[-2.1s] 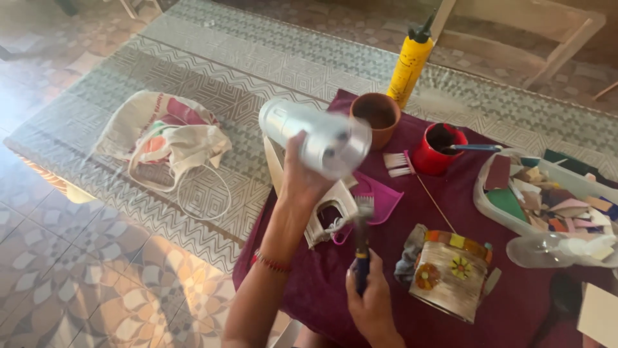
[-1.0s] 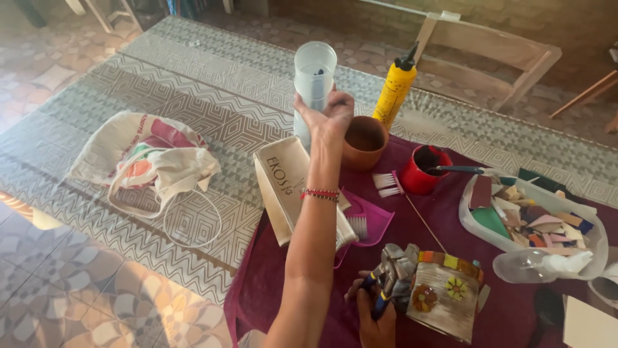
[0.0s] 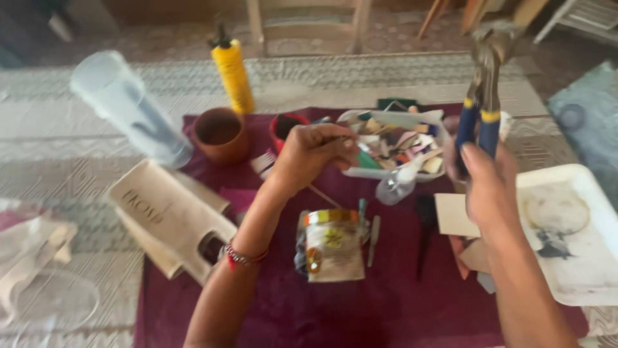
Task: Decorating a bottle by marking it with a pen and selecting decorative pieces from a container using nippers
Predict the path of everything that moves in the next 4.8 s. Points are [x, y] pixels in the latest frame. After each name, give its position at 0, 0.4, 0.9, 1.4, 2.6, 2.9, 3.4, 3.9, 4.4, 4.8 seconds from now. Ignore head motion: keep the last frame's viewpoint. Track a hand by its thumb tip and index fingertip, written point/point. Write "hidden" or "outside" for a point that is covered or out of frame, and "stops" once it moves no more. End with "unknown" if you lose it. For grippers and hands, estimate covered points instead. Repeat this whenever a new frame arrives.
blue-handled tile nippers: [483, 97] [446, 107] [394, 88] [427, 64] [453, 169] [498, 175] [394, 177] [381, 171] [373, 178] [373, 178]
small yellow mosaic piece: hidden hidden hidden hidden [366, 142] [363, 139] [358, 134] stops
left hand: [351, 143]/[355, 137] [363, 133]/[376, 128] [406, 64]/[413, 73] [438, 54]/[439, 50] [365, 143]/[371, 139] [367, 142]/[368, 143] [357, 140]/[356, 138] [353, 127]/[355, 124] [355, 129]/[361, 128] [355, 129]/[361, 126]
right hand: [466, 147]/[448, 127] [425, 129]/[435, 132] [386, 124]/[415, 84] [421, 117]/[397, 98] [414, 190]/[443, 174] [462, 184]/[481, 172] [382, 200]/[383, 199] [375, 199]/[378, 191] [371, 201]/[381, 187] [370, 201]/[381, 187]

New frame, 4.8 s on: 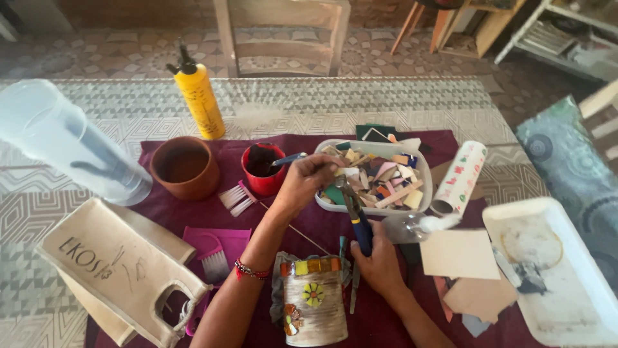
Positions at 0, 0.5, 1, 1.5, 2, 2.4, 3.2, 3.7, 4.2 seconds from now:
blue-handled tile nippers: [355, 217] [424, 192] [408, 163] [295, 140] [382, 156] [408, 181] [396, 193] stops
clear spray bottle with white nozzle: [409, 228] [409, 228] [346, 218] [288, 197] [305, 199] [295, 184] stops
small yellow mosaic piece: [339, 171] [283, 148] [209, 117] [221, 116] hidden hidden [363, 169] stops
left hand: [337, 168]/[343, 166] [317, 156]/[320, 155] [200, 120]/[201, 110] [220, 121]/[218, 108] [329, 166]/[330, 155] [363, 177]/[368, 165] stops
right hand: [353, 242]/[363, 226] [387, 224]/[443, 197] [370, 201]/[394, 179] [287, 182]/[307, 164] [355, 179]/[366, 168] [405, 195]/[417, 183] [406, 220]/[421, 193] [404, 221]/[418, 196] [407, 219]/[420, 207]

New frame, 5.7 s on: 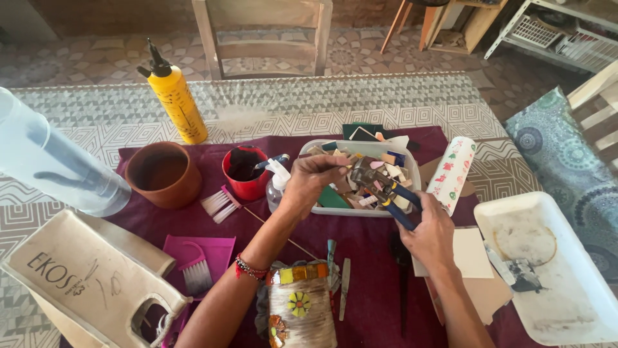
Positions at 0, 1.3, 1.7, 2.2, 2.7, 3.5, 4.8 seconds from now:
left hand: [349, 171]/[348, 160] [346, 175]/[352, 171] [346, 176]/[352, 172] [343, 170]/[347, 161] stops
right hand: [394, 218]/[412, 194] [392, 220]/[410, 195] [391, 221]/[408, 199] [391, 219]/[410, 202] [384, 216]/[408, 195] [383, 216]/[406, 199] [387, 219]/[407, 207]

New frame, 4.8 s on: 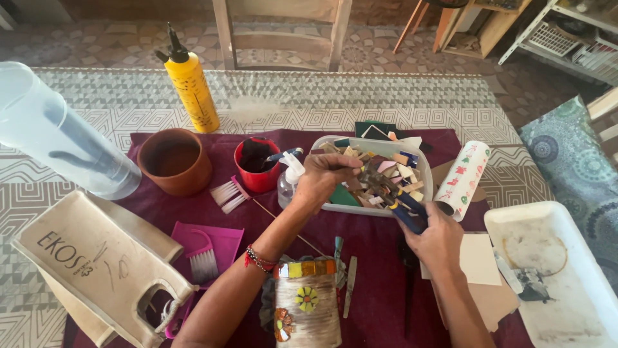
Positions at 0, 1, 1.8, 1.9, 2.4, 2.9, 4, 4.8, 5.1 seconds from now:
right hand: [396, 220]/[418, 209] [393, 217]/[417, 199] [393, 218]/[416, 199] [393, 218]/[415, 199] [401, 214]/[424, 200] [403, 213]/[424, 201] [398, 215]/[425, 198] [393, 217]/[419, 198] [394, 218]/[419, 197]

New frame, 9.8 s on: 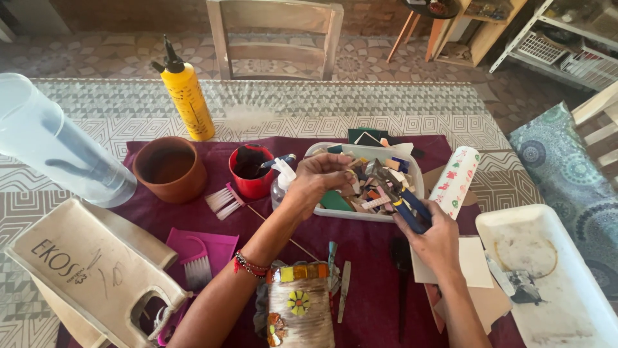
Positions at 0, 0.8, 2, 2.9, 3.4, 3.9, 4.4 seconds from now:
blue-handled tile nippers: [399, 195] [395, 200] [391, 204] stops
small yellow mosaic piece: [351, 172] [353, 174] [357, 181] stops
left hand: [352, 177]/[351, 161] [350, 176]/[352, 166] [351, 185]/[358, 177] stops
right hand: [394, 216]/[414, 208] [388, 221]/[411, 206] [385, 225]/[407, 205] [392, 227]/[406, 208] [401, 234]/[407, 209] stops

